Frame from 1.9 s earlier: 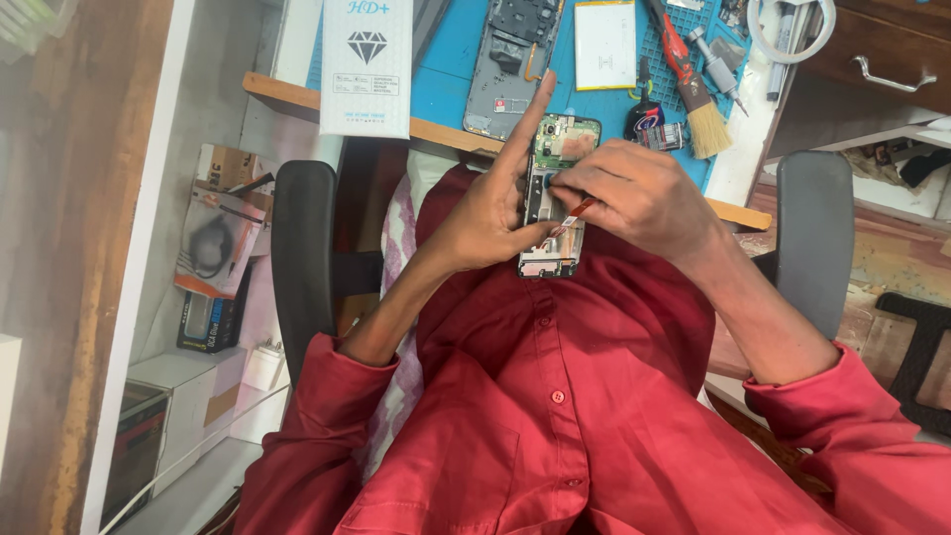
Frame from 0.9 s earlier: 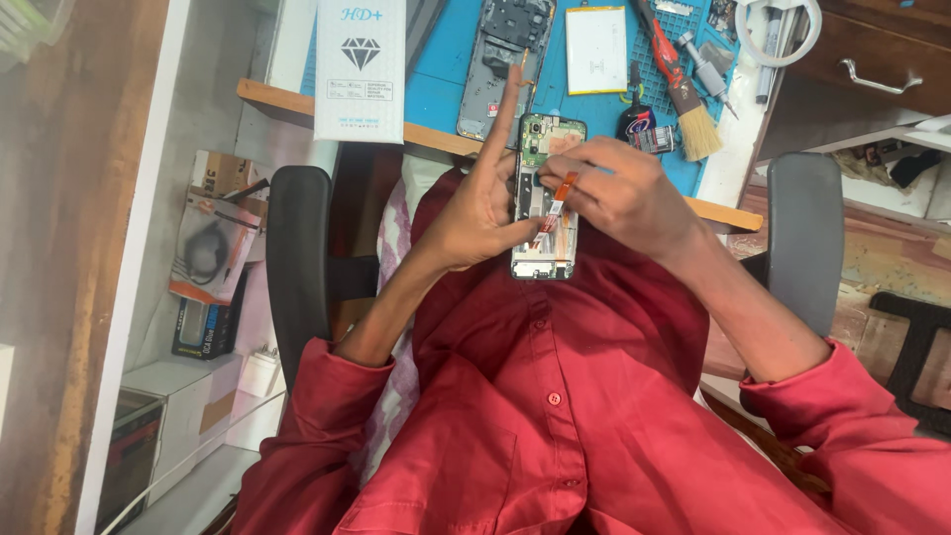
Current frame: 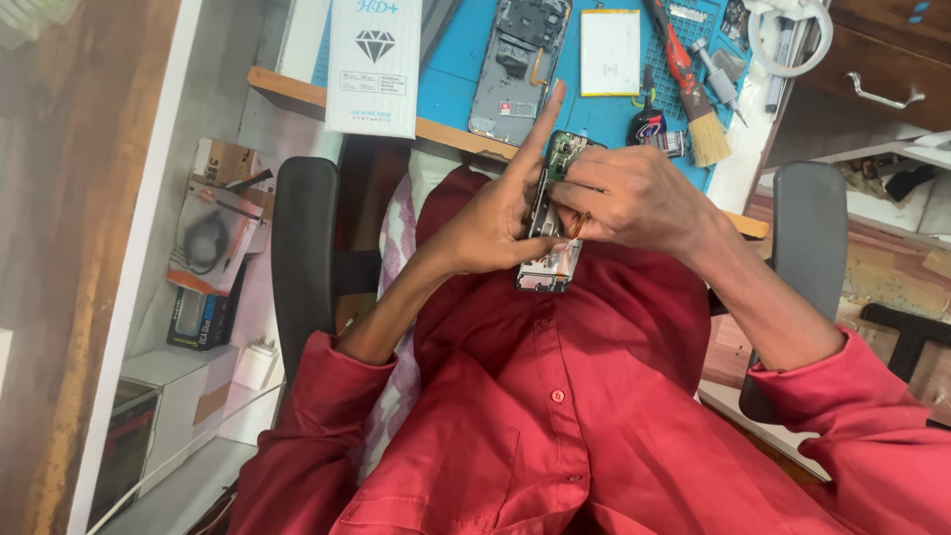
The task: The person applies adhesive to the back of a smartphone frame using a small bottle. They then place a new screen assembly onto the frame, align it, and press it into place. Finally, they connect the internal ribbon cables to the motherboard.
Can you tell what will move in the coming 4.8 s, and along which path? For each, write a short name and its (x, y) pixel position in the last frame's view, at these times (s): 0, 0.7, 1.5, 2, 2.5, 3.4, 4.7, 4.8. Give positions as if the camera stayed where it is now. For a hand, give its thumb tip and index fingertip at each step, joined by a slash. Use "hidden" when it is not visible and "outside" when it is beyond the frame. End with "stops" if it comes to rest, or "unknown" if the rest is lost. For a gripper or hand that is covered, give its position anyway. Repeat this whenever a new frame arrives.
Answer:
opened smartphone frame with green motherboard: (559, 211) (558, 209) (557, 220) (558, 204) (557, 198) (556, 183) (547, 158) (549, 156)
left hand: (560, 243)/(549, 92) (554, 241)/(545, 86) (553, 244)/(555, 100) (560, 236)/(547, 86) (549, 224)/(543, 82) (542, 209)/(522, 71) (551, 219)/(518, 78) (552, 217)/(517, 79)
right hand: (563, 217)/(562, 194) (558, 211)/(560, 191) (578, 200)/(583, 181) (559, 207)/(564, 194) (559, 186)/(562, 168) (925, 29)/(899, 30) (912, 48)/(894, 74) (903, 56)/(887, 66)

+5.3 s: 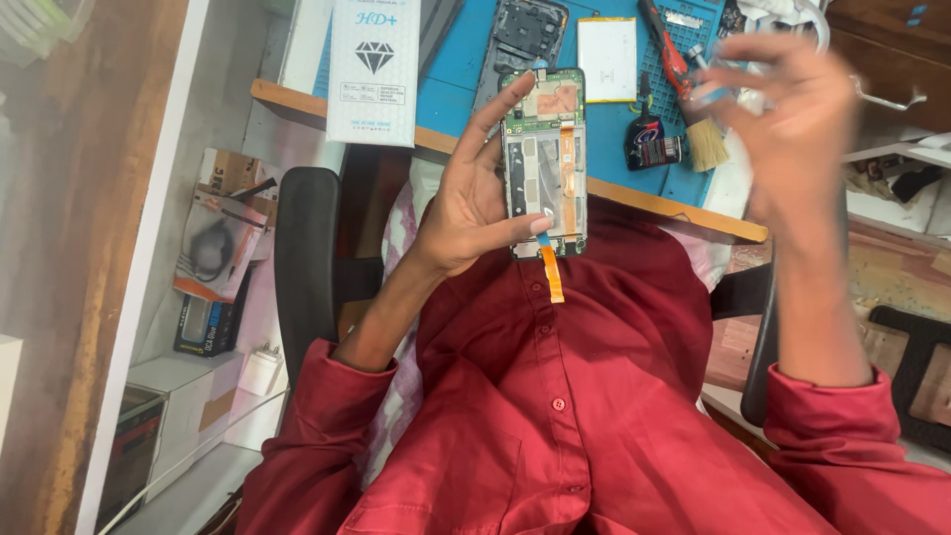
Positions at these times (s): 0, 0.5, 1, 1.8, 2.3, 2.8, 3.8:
opened smartphone frame with green motherboard: (544, 163) (518, 140) (513, 128) (599, 138) (600, 141) (607, 132) (607, 132)
clear protective film with blue tab: (716, 95) (591, 196) (572, 226) (623, 197) (608, 210) stops
left hand: (548, 226)/(517, 83) (535, 203)/(487, 81) (534, 189)/(494, 88) (591, 130)/(589, 59) (595, 136)/(592, 101) (601, 194)/(607, 172) (595, 203)/(591, 182)
right hand: (729, 89)/(724, 66) (572, 193)/(596, 126) (564, 225)/(552, 226) (618, 202)/(607, 202) (605, 211)/(599, 203) (608, 211)/(603, 202) (603, 209)/(603, 190)

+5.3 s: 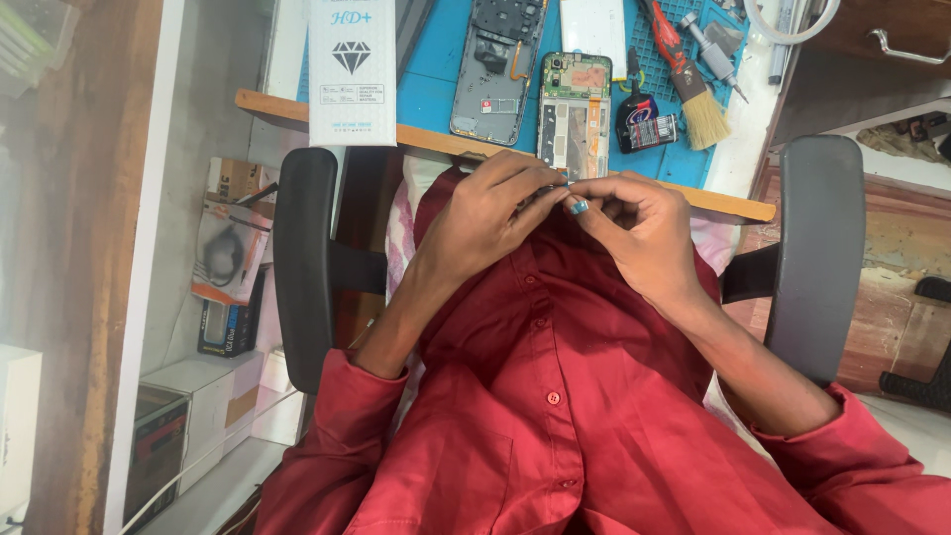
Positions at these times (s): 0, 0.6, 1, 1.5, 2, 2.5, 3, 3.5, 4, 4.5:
opened smartphone frame with green motherboard: (572, 129) (572, 129) (572, 129) (565, 136) (565, 135) (581, 116) (586, 134) (576, 152) (574, 156) (560, 172)
clear protective film with blue tab: (580, 207) (581, 207) (608, 181) (576, 169) (583, 146) (613, 153) (613, 206) (607, 228) (606, 235) (605, 243)
left hand: (557, 198)/(555, 179) (516, 151)/(516, 138) (457, 186)/(473, 187) (538, 177)/(518, 196) (552, 189)/(516, 131) (565, 198)/(532, 107) (559, 210)/(535, 127) (558, 201)/(529, 146) (557, 186)/(531, 161) (551, 167)/(544, 117)
right hand: (574, 209)/(571, 194) (576, 205)/(571, 195) (598, 177)/(583, 170) (567, 171)/(571, 103) (582, 144)/(603, 65) (603, 156)/(612, 70) (596, 207)/(597, 110) (594, 226)/(586, 141) (593, 231)/(585, 138) (592, 245)/(575, 154)

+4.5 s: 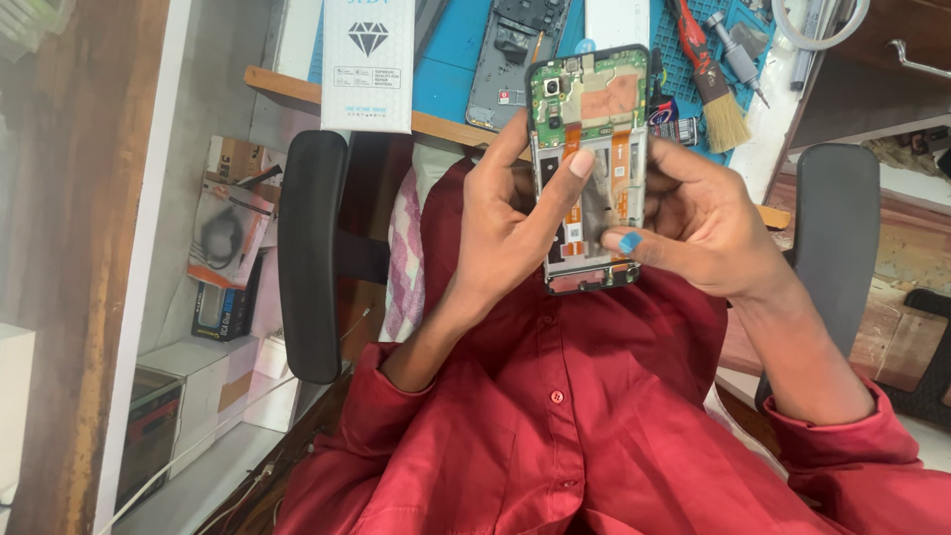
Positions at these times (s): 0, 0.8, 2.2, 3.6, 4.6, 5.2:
opened smartphone frame with green motherboard: (588, 168) (612, 166) (601, 167) (605, 176) (607, 214) (552, 156)
clear protective film with blue tab: (629, 242) (648, 212) (632, 211) hidden (680, 191) (617, 253)
left hand: (582, 162)/(576, 111) (616, 212)/(594, 193) (605, 214)/(588, 199) (619, 227)/(596, 188) (595, 212)/(578, 154) (542, 159)/(532, 127)
right hand: (616, 243)/(603, 151) (634, 193)/(638, 166) (620, 179)/(632, 164) (620, 189)/(622, 180) (651, 171)/(668, 111) (585, 236)/(603, 193)

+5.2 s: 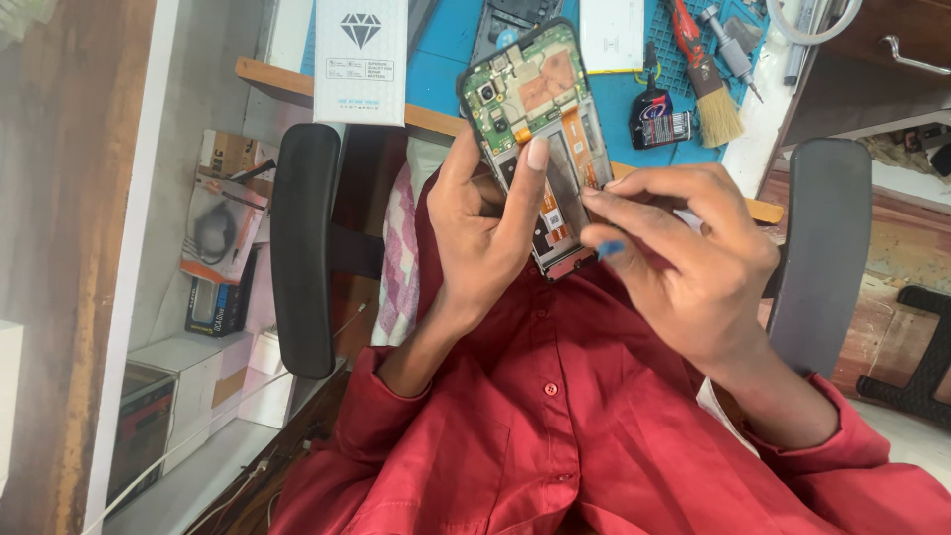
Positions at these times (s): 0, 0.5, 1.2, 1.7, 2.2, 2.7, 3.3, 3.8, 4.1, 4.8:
clear protective film with blue tab: (611, 247) (592, 245) (586, 242) (577, 248) (580, 255) (558, 248) (561, 249) (594, 182) (584, 188) (597, 181)
left hand: (536, 151)/(526, 119) (549, 160)/(535, 120) (557, 181)/(523, 116) (544, 210)/(516, 119) (476, 189)/(472, 120) (533, 193)/(515, 130) (521, 167)/(508, 106) (566, 169)/(528, 120) (562, 179)/(519, 136) (560, 203)/(525, 173)
right hand: (579, 230)/(597, 186) (590, 234)/(598, 191) (567, 237)/(569, 167) (565, 243)/(550, 177) (560, 250)/(547, 187) (551, 250)/(540, 201) (551, 243)/(546, 202) (593, 172)/(621, 150) (589, 179)/(604, 162) (588, 172)/(602, 156)

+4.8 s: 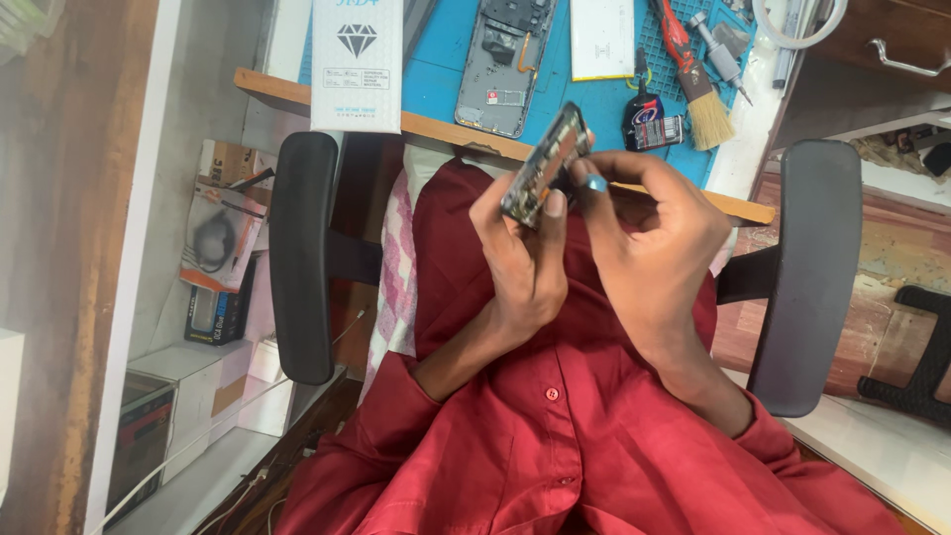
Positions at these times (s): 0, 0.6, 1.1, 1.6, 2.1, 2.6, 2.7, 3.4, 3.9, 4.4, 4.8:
opened smartphone frame with green motherboard: (550, 166) (558, 166) (527, 149) (504, 145) (490, 145) (497, 153) (492, 156) (512, 151) (515, 153) (508, 161) (495, 153)
white phone battery: (602, 37) (602, 37) (602, 37) (602, 37) (594, 28) outside outside (553, 164) (524, 182) (523, 189) (514, 197)
small black adhesive bottle: (642, 116) (642, 116) (642, 116) (642, 116) (616, 114) (600, 113) (597, 113) (600, 101) stops
clear protective film with blue tab: (594, 183) (619, 180) (667, 132) (599, 168) (580, 51) (590, 90) (592, 99) (609, 174) (572, 191) (574, 192) (584, 210)
left hand: (558, 205)/(523, 176) (560, 198)/(522, 157) (525, 161)/(486, 128) (499, 157)/(458, 117) (473, 166)/(439, 113) (480, 169)/(449, 122) (478, 170)/(453, 124) (480, 164)/(468, 117) (486, 165)/(475, 119) (478, 161)/(472, 125) (482, 174)/(467, 125)
right hand: (585, 174)/(599, 158) (615, 180)/(627, 164) (652, 140)/(646, 129) (583, 166)/(584, 153) (580, 48)/(630, 2) (591, 24)/(612, 14) (621, 9)/outside (583, 172)/(585, 132) (553, 185)/(571, 135) (552, 193)/(552, 137) (559, 205)/(552, 164)

